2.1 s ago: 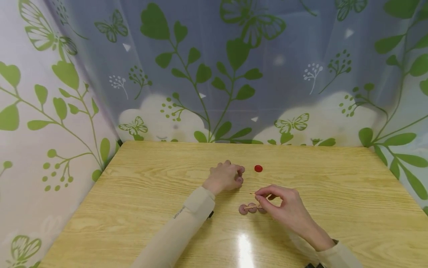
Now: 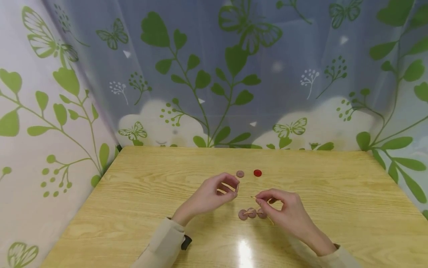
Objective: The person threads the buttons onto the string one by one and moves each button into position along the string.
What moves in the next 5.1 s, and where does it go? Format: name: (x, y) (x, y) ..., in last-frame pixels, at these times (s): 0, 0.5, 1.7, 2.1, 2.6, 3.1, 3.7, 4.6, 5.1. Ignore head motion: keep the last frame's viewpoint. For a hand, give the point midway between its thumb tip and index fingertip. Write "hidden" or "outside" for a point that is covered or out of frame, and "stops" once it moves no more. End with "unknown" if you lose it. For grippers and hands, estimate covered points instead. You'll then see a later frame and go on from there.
pink round button: (237, 188) (239, 195) (245, 200) (247, 201) (248, 204) (247, 205) (246, 204) (245, 207) (246, 209)
left hand: (237, 186) (239, 193) (243, 197) (244, 198) (245, 202) (244, 203) stops
right hand: (255, 197) (253, 198) (250, 200) (250, 201) (249, 201) (248, 202) (248, 202) (245, 205) (246, 206)

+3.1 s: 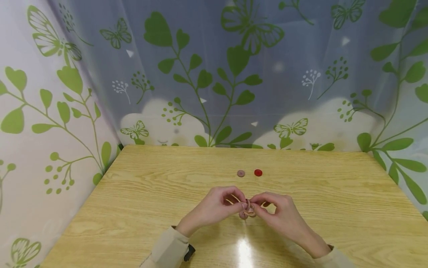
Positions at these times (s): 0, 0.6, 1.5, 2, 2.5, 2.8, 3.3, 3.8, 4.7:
left hand: (244, 202) (243, 200) (242, 203) (242, 203) (238, 200) (236, 197) (234, 195) stops
right hand: (249, 201) (248, 201) (246, 204) (246, 205) (246, 204) (246, 204) (245, 203) (244, 202) (240, 207)

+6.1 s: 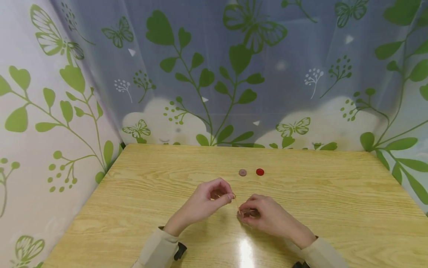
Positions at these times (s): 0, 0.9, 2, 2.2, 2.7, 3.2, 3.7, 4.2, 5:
left hand: (232, 193) (229, 195) (232, 194) (233, 193) (235, 194) (239, 194) (238, 190) (235, 179) (242, 167)
right hand: (240, 211) (237, 211) (234, 198) (235, 197) (238, 196) (242, 196) (244, 196) (248, 195) (250, 195)

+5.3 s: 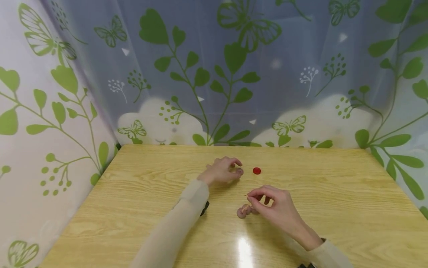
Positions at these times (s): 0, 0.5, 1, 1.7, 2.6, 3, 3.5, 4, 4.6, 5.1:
pink round button: (239, 172) (240, 173) (239, 173) (235, 170) (231, 169) (231, 171) (230, 176) (234, 182) (237, 189) (239, 194)
left hand: (240, 168) (239, 171) (240, 170) (236, 168) (232, 167) (233, 170) (231, 174) (234, 181) (235, 187) (238, 191)

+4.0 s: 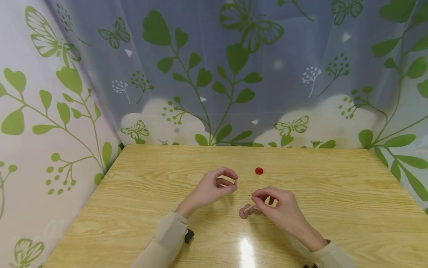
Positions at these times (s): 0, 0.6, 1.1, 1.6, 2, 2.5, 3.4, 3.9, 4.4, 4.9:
pink round button: (236, 182) (239, 189) (241, 194) (243, 197) (245, 198) stops
left hand: (236, 181) (238, 187) (240, 191) (242, 194) (243, 195) (243, 196) (242, 195) stops
right hand: (251, 195) (250, 195) (248, 197) (247, 198) (247, 198) stops

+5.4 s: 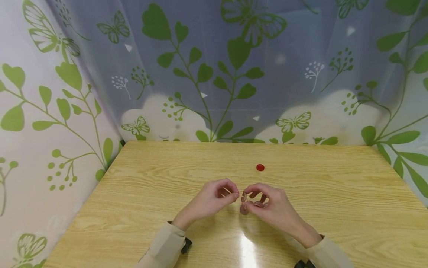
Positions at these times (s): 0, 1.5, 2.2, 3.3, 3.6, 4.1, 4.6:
pink round button: (243, 199) (239, 202) (237, 206) stops
left hand: (237, 192) (226, 189) (224, 190) (223, 191) (225, 192) (230, 192) (231, 193)
right hand: (243, 195) (238, 200) (238, 206) (237, 208) (238, 204) (233, 196) (235, 196)

